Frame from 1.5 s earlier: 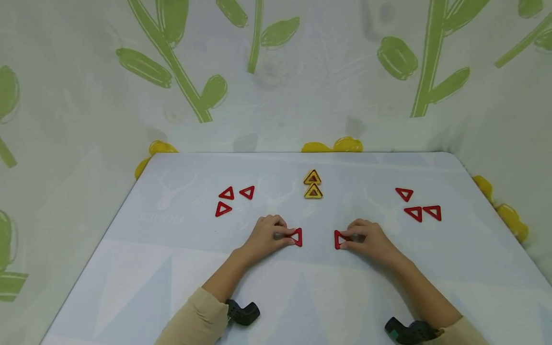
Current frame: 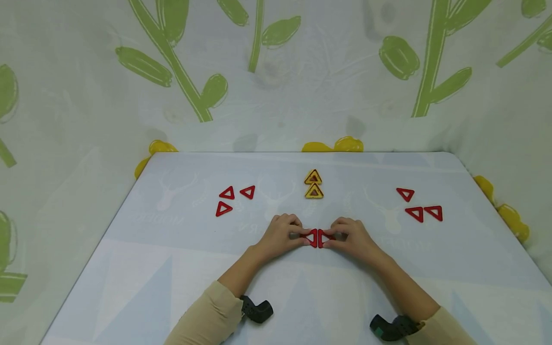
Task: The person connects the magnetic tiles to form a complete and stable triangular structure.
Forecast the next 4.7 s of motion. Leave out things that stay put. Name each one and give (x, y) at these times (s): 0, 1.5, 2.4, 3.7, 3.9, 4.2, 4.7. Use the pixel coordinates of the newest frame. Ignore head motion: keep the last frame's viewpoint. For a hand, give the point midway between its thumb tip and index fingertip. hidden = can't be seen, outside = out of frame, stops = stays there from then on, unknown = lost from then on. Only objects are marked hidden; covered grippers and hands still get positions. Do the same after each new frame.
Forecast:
red and yellow triangular magnetic tile: (416, 213) (416, 213) (416, 213) (414, 215) (413, 217) (411, 220) (408, 221)
right hand: (323, 240) (343, 236) (393, 225) (418, 216) (418, 219) (417, 221) (414, 224)

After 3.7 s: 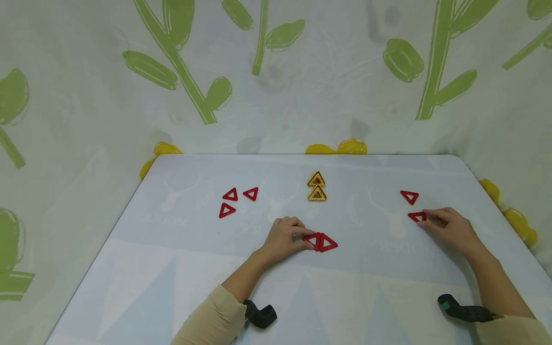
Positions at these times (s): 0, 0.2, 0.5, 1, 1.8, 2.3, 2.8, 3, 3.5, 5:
red and yellow triangular magnetic tile: (418, 218) (417, 220) (415, 223) (412, 224) (401, 228) (393, 230) (384, 231) (381, 232) (371, 234) (338, 241)
right hand: (423, 219) (422, 222) (421, 224) (419, 227) (408, 231) (398, 234) (389, 236) (386, 236) (376, 237) (342, 245)

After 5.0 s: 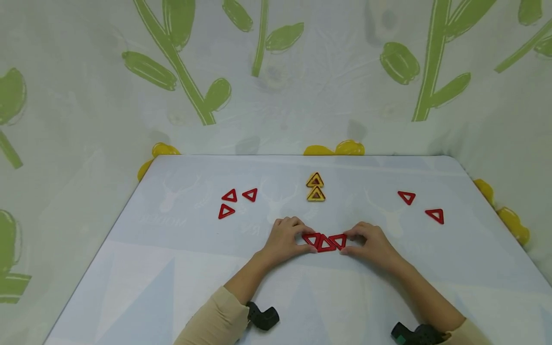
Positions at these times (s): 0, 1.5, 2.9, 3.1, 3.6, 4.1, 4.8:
red and yellow triangular magnetic tile: (338, 241) (334, 238) (332, 235) (332, 235) (332, 233) stops
red and yellow triangular magnetic tile: (436, 216) (436, 216) (436, 216) (436, 215) (431, 219) (423, 223) (410, 228)
right hand: (341, 244) (358, 231) (438, 214) (439, 216) (434, 219) (426, 223) (412, 229)

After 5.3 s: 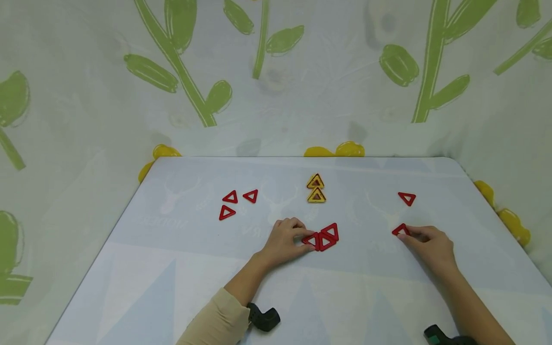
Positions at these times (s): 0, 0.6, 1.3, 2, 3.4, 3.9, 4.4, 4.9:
red and yellow triangular magnetic tile: (311, 241) (312, 242) (312, 242) (313, 243) (317, 248) (316, 260) stops
red and yellow triangular magnetic tile: (330, 231) (331, 231) (330, 231) (331, 231) (327, 230) (319, 238) (315, 235) (314, 234)
red and yellow triangular magnetic tile: (402, 232) (390, 234) (373, 236) (356, 241) (338, 248) (338, 250) (335, 245) (332, 243)
right hand: (403, 232) (391, 235) (373, 238) (355, 243) (338, 252) (336, 252) stops

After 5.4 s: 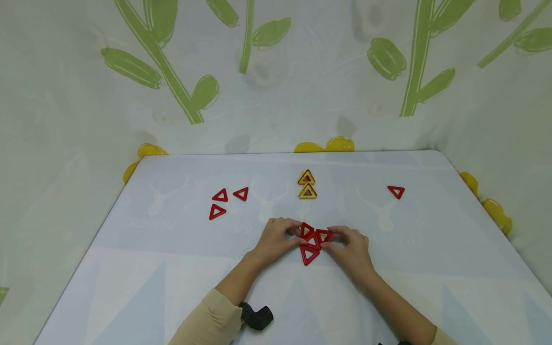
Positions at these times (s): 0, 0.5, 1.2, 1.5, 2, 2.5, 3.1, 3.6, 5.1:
red and yellow triangular magnetic tile: (309, 254) (308, 253) (304, 254) (301, 251) (300, 251) (298, 248) (297, 242) (305, 240) (305, 229)
red and yellow triangular magnetic tile: (323, 237) (320, 236) (318, 240) (316, 243) (315, 243) (315, 243) (314, 243) (312, 243) (308, 232)
left hand: (303, 234) (305, 237) (305, 238) (304, 238) (304, 244) (292, 251) (289, 244) (300, 241) (300, 236)

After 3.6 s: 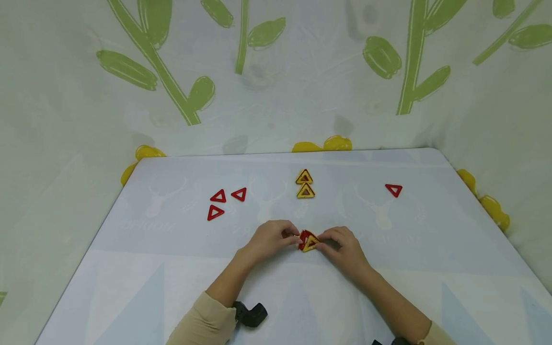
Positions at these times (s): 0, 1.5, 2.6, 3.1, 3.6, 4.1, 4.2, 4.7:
red and yellow triangular magnetic tile: (303, 240) (303, 229) (305, 207) stops
red and yellow triangular magnetic tile: (309, 243) (306, 233) (307, 210) stops
red and yellow triangular magnetic tile: (307, 236) (307, 227) (308, 205) stops
red and yellow triangular magnetic tile: (310, 242) (307, 232) (307, 209) stops
left hand: (298, 241) (298, 236) (299, 211) (299, 210) (282, 207) (248, 206) (240, 206) (209, 210)
right hand: (316, 245) (312, 236) (312, 212) (313, 211) (327, 208) (353, 200) (359, 199) (384, 195)

